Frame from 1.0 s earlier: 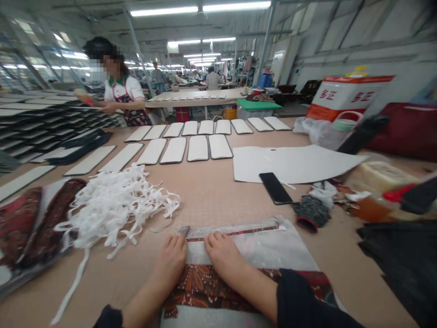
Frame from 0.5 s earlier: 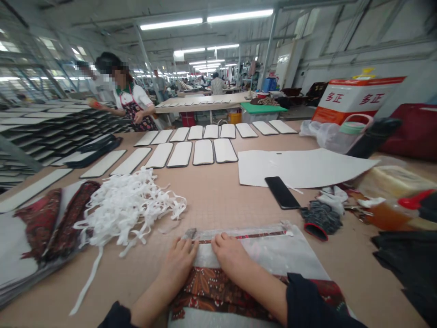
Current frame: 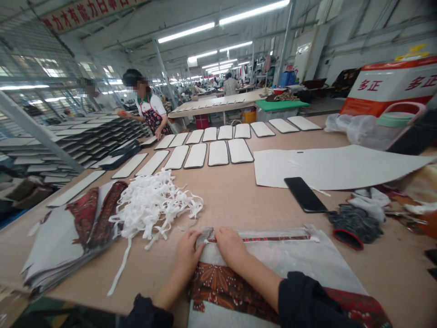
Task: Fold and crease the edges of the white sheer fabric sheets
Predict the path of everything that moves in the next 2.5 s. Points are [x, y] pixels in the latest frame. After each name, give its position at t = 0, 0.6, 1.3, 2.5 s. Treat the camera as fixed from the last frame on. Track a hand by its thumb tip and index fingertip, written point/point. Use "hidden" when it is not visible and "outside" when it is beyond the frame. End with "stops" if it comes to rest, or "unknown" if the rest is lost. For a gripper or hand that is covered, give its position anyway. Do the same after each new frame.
white sheer fabric sheet with red floral print: [270, 269] [271, 268] [270, 267] [267, 253]
left hand: [202, 243]/[203, 235] [205, 244]/[204, 244] [206, 244]/[204, 235] [203, 247]/[206, 248]
right hand: [220, 239]/[217, 240] [215, 242]/[212, 239] [210, 241]/[210, 245] [206, 233]/[205, 236]

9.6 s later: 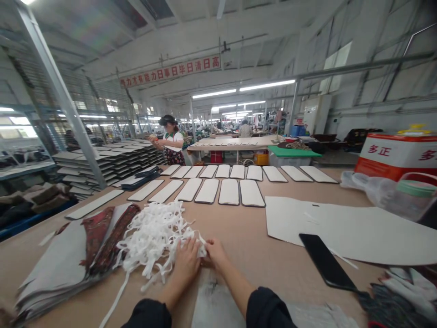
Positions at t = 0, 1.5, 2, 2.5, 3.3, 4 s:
white sheer fabric sheet with red floral print: [290, 314] hidden hidden outside outside outside
long white tape strip: [202, 248] hidden hidden hidden [275, 324] [277, 312]

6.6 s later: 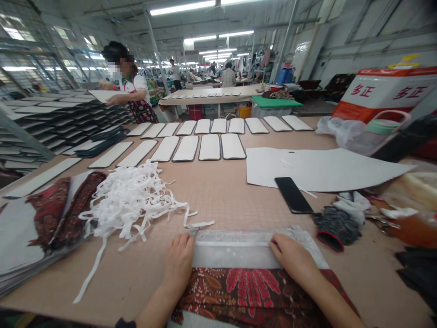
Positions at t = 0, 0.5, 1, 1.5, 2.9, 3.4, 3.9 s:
long white tape strip: [236, 244] [242, 242] [242, 242] [258, 241] [241, 240] [234, 240] [248, 237]
left hand: [190, 245]/[194, 245] [193, 254]/[212, 242] [199, 250]/[218, 241] [249, 251]/[255, 247] [257, 250]/[267, 243] [253, 251]/[261, 244] [200, 246]/[205, 247]
right hand: [273, 242]/[274, 248] [274, 240]/[273, 245] [275, 240]/[274, 243] [285, 241]/[288, 242] [309, 241]/[305, 242] [285, 251]/[278, 249] unknown

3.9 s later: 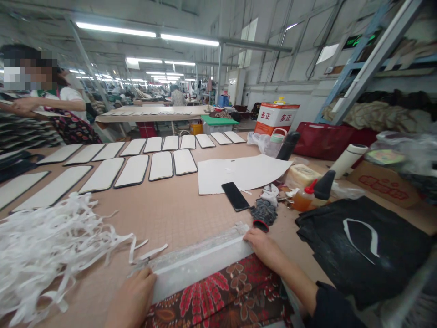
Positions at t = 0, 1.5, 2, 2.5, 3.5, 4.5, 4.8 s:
white sheer fabric sheet with red floral print: [207, 269] [233, 250] [232, 251] [224, 252] [221, 255] [208, 280] [200, 283]
long white tape strip: [201, 251] [195, 254] [196, 256] [193, 257] [190, 255] hidden hidden
left hand: [149, 283]/[156, 281] [241, 236]/[242, 238] [241, 239]/[243, 237] [241, 241]/[244, 236] [234, 239]/[234, 241] [190, 264]/[191, 267] [176, 271]/[180, 273]

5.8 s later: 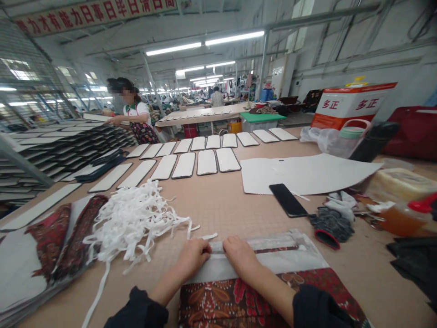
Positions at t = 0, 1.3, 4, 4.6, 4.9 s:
white sheer fabric sheet with red floral print: [259, 265] [261, 267] [251, 260] [257, 271] [258, 271]
left hand: [206, 255]/[210, 255] [211, 255]/[214, 253] [200, 279]/[202, 270] [192, 272]/[198, 270] [194, 272]/[200, 270]
right hand: [228, 250]/[225, 251] [221, 249]/[219, 252] [204, 261]/[203, 263] [201, 265]/[200, 269] [206, 273]/[202, 268]

